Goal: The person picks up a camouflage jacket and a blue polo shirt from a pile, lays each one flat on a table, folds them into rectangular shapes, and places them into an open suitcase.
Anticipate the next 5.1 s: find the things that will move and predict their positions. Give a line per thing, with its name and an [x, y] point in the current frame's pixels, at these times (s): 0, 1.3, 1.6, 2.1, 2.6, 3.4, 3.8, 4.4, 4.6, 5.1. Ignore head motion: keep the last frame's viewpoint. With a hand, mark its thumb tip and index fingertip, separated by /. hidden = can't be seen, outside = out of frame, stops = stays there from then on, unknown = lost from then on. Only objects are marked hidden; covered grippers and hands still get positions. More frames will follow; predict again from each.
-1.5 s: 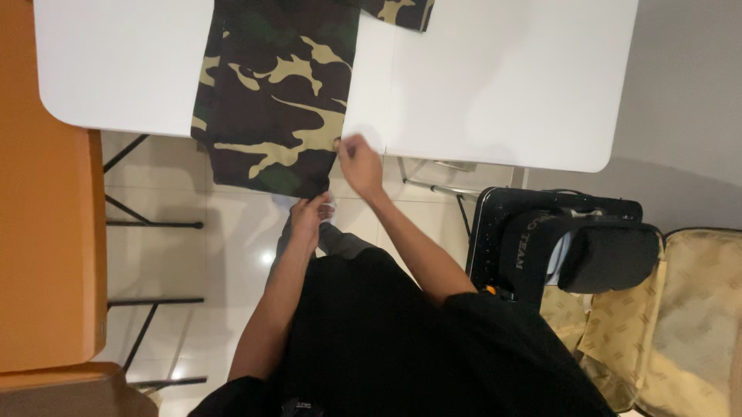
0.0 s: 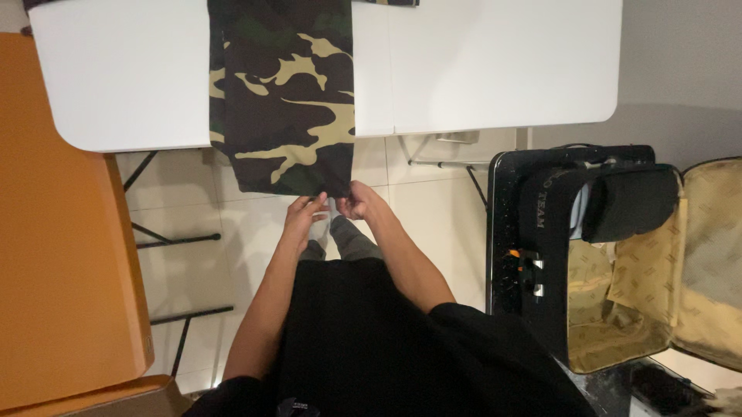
camouflage jacket: [284, 81] [275, 12] [272, 10] outside outside outside [274, 5] outside outside [362, 1]
left hand: [324, 195]/[326, 199] [315, 71]/[307, 68] [330, 50]/[317, 41] outside outside/[109, 2] [24, 29]/[49, 54] [191, 31]/outside [271, 17]/outside [275, 18]/outside [336, 74]/[320, 61]
right hand: [334, 183]/[332, 188] [394, 23]/[425, 21] [396, 12]/[404, 20] outside [248, 19]/outside [275, 32]/outside [294, 36]/[313, 7] [373, 26]/outside [377, 19]/outside [391, 54]/[403, 33]

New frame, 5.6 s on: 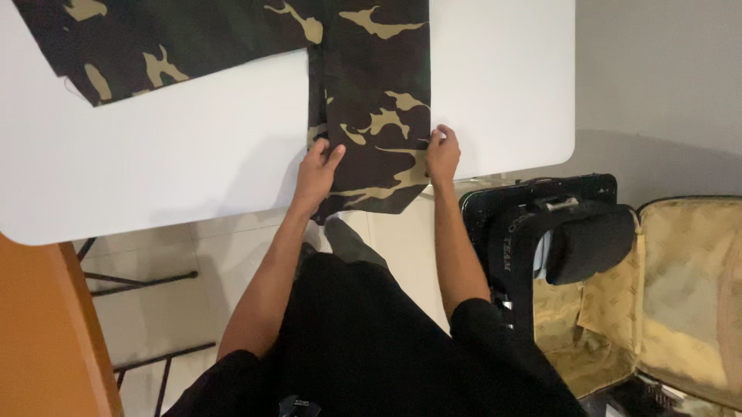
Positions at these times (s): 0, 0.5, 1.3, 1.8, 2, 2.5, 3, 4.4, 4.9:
camouflage jacket: [359, 70] [361, 61] [359, 68] [360, 63] [360, 60] [358, 55] [351, 49] [358, 51] [361, 65]
left hand: [342, 151]/[334, 155] [329, 148]/[328, 148] [318, 162]/[307, 165] [328, 144]/[310, 149] [324, 126]/[312, 131] [328, 106]/[312, 111] [315, 71]/[308, 79] [316, 124]/[301, 133] [317, 163]/[304, 166]
right hand: [435, 134]/[441, 130] [424, 123]/[412, 130] [415, 124]/[421, 137] [417, 116]/[420, 129] [419, 105]/[418, 115] [419, 81]/[420, 86] [416, 63]/[420, 75] [410, 116]/[414, 122] [409, 144]/[413, 149]

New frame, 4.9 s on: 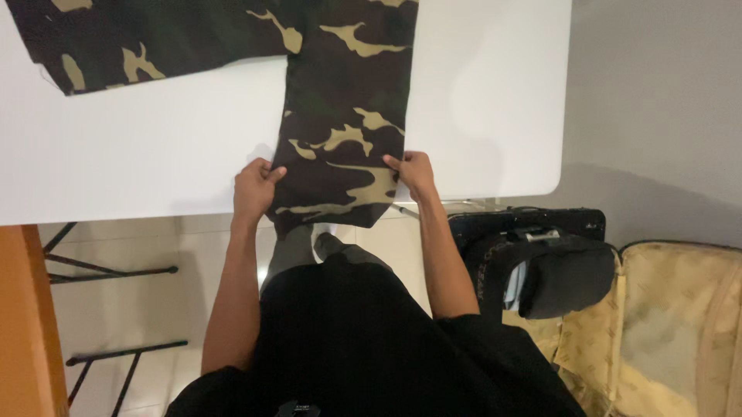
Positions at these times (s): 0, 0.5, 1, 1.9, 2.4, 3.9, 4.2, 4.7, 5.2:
camouflage jacket: [340, 75] [340, 95] [340, 102] [336, 67] [326, 51] [294, 29] [298, 27] [295, 18] [307, 26]
left hand: [286, 168]/[274, 171] [281, 198]/[267, 200] [275, 215]/[266, 214] [300, 110]/[286, 111] [198, 71]/[186, 71] [33, 22]/[12, 22] [40, 32]/outside [26, 27]/outside [62, 53]/[42, 64]
right hand: [384, 158]/[390, 164] [387, 180]/[396, 189] [384, 191]/[394, 200] [394, 119]/[404, 116] [351, 61]/[369, 38] outside outside outside outside

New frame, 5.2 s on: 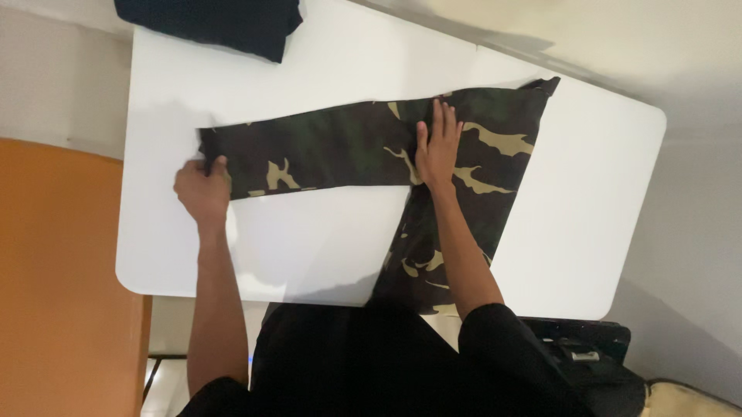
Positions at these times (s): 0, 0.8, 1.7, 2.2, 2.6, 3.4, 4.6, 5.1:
camouflage jacket: [441, 174] [450, 193] [486, 220] [469, 248] [450, 244] [448, 238] [457, 199] [462, 189]
left hand: [221, 157]/[202, 164] [325, 116]/[313, 104] [512, 292]/[522, 273] [456, 341]/[467, 315] [428, 361]/[435, 335] [410, 287]/[399, 286] [425, 175]/[415, 170] [444, 161]/[428, 159]
right hand: [421, 122]/[437, 100] [452, 144]/[440, 146] [500, 242]/[490, 218] [473, 284]/[471, 259] [436, 306]/[435, 292] [462, 303]/[455, 301] [477, 186]/[482, 187] [484, 169]/[489, 173]

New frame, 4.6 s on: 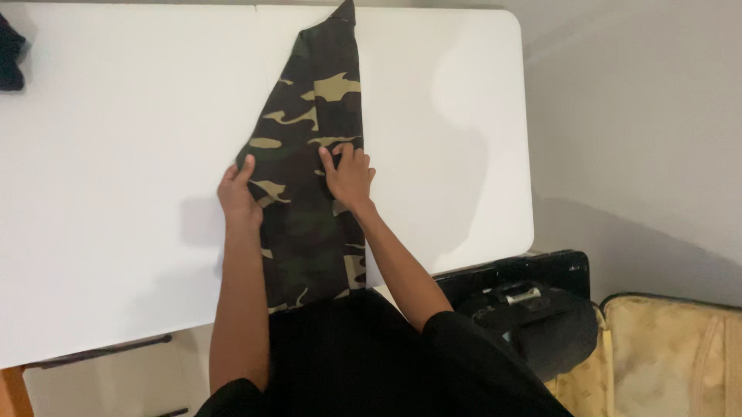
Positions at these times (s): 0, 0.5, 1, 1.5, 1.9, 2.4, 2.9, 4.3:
camouflage jacket: [307, 174] [303, 162] [308, 156] [310, 149] [301, 144] [293, 172] [299, 178] [293, 172]
left hand: [250, 159]/[248, 158] [260, 137]/[246, 141] [282, 102]/[261, 87] [290, 80]/[281, 61] [254, 69]/[250, 50] [289, 127]/[256, 90] [271, 100]/[246, 107] [280, 109]/[258, 67]
right hand: [321, 154]/[337, 153] [322, 133]/[336, 136] [341, 81]/[367, 65] [352, 72]/[354, 30] [338, 66]/[359, 45] [342, 144]/[321, 119] [341, 82]/[351, 103] [312, 101]/[324, 65]

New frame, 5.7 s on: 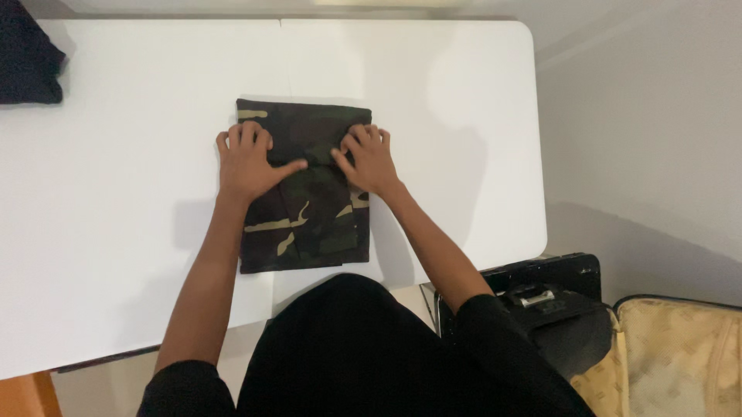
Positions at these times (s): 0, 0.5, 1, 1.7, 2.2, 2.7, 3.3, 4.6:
camouflage jacket: [306, 188] [310, 189] [312, 189] [313, 187] [306, 207] [308, 210] [308, 221] [307, 235]
left hand: [298, 169]/[264, 154] [299, 135]/[286, 104] [297, 149]/[269, 98] [270, 148]/[269, 126] [294, 229]/[264, 216] [260, 186]/[256, 201] [261, 220]/[252, 204] [249, 224]/[235, 216]
right hand: [334, 155]/[346, 150] [320, 133]/[328, 102] [345, 135]/[357, 101] [357, 148]/[360, 125] [363, 216]/[356, 198] [354, 166]/[366, 174] [362, 175]/[367, 183] [358, 197]/[367, 169]

